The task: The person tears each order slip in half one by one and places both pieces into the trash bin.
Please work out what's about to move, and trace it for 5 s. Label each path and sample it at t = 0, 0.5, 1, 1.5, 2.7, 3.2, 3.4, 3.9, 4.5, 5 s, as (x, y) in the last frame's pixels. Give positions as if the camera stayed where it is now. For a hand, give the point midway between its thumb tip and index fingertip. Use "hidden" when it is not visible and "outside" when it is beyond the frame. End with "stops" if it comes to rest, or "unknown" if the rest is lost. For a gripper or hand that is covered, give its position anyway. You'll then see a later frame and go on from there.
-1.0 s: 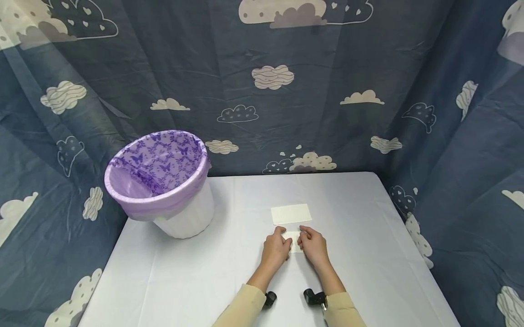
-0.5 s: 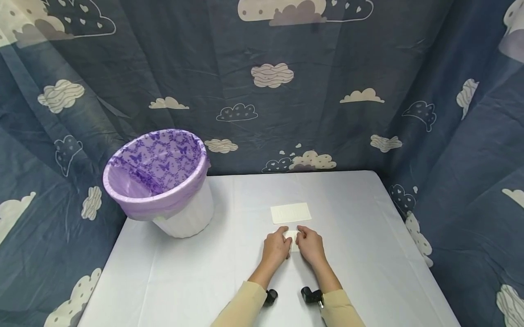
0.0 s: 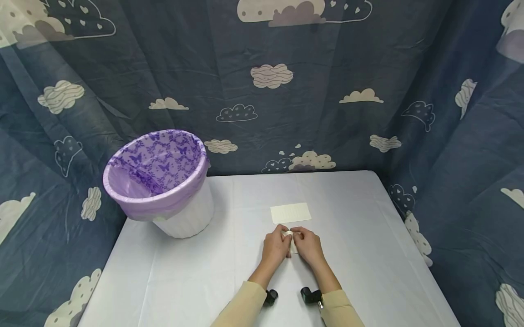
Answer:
white paper order slip: (292, 241) (292, 241) (280, 220) (267, 203) (261, 192) (261, 193) (262, 193) (263, 200) (264, 195) (265, 190)
left hand: (297, 232) (297, 233) (287, 221) (272, 210) (265, 197) (265, 197) (266, 197) (265, 196) (259, 194) (254, 192)
right hand: (300, 231) (301, 232) (290, 221) (275, 208) (269, 194) (270, 196) (271, 195) (273, 194) (277, 194) (279, 194)

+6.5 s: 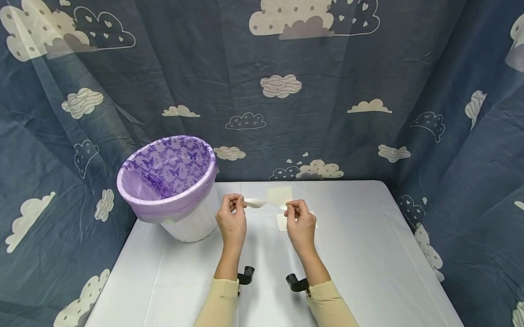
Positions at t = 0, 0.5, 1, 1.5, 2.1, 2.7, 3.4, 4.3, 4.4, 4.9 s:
white paper order slip: (277, 196) (286, 195) (275, 186) (245, 168) (197, 165) (182, 174) hidden hidden hidden hidden
left hand: (250, 196) (250, 196) (247, 189) (221, 175) (178, 175) (175, 175) (192, 174) (268, 202) (272, 203) (292, 208)
right hand: (296, 205) (300, 203) (290, 194) (263, 176) (217, 170) (198, 171) (209, 168) (297, 197) (302, 200) (311, 208)

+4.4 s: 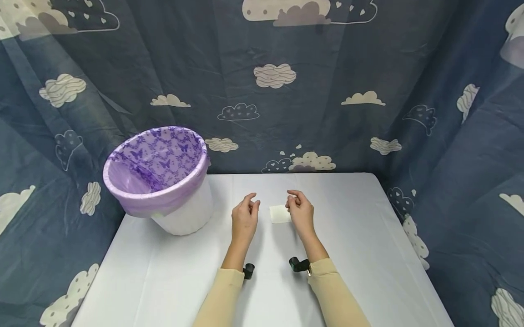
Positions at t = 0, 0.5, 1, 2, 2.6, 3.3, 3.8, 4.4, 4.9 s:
white paper order slip: (283, 214) (283, 214) (288, 210) (288, 213) (287, 200) (270, 190) (256, 192) stops
left hand: (265, 197) (285, 201) (288, 205) (290, 208) (287, 200) (276, 195) (269, 195) stops
right hand: (295, 193) (304, 201) (298, 201) (294, 207) (291, 200) (280, 196) (274, 196) stops

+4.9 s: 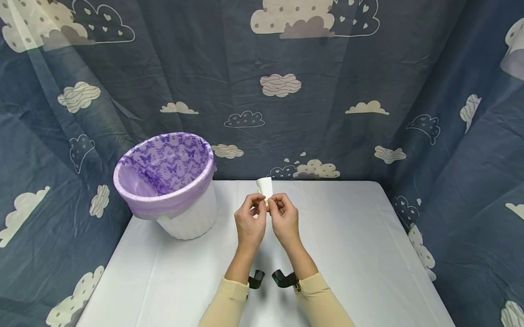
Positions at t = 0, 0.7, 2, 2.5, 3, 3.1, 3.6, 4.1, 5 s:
white paper order slip: (265, 189) (270, 195) (270, 193) (275, 191) (279, 190) (277, 189) (263, 171) (239, 159) (191, 168)
left hand: (271, 199) (266, 199) (255, 199) (246, 198) (241, 197) (240, 195) (230, 184) (204, 173) (177, 173)
right hand: (276, 200) (279, 200) (286, 203) (291, 202) (294, 198) (293, 197) (280, 179) (257, 166) (206, 168)

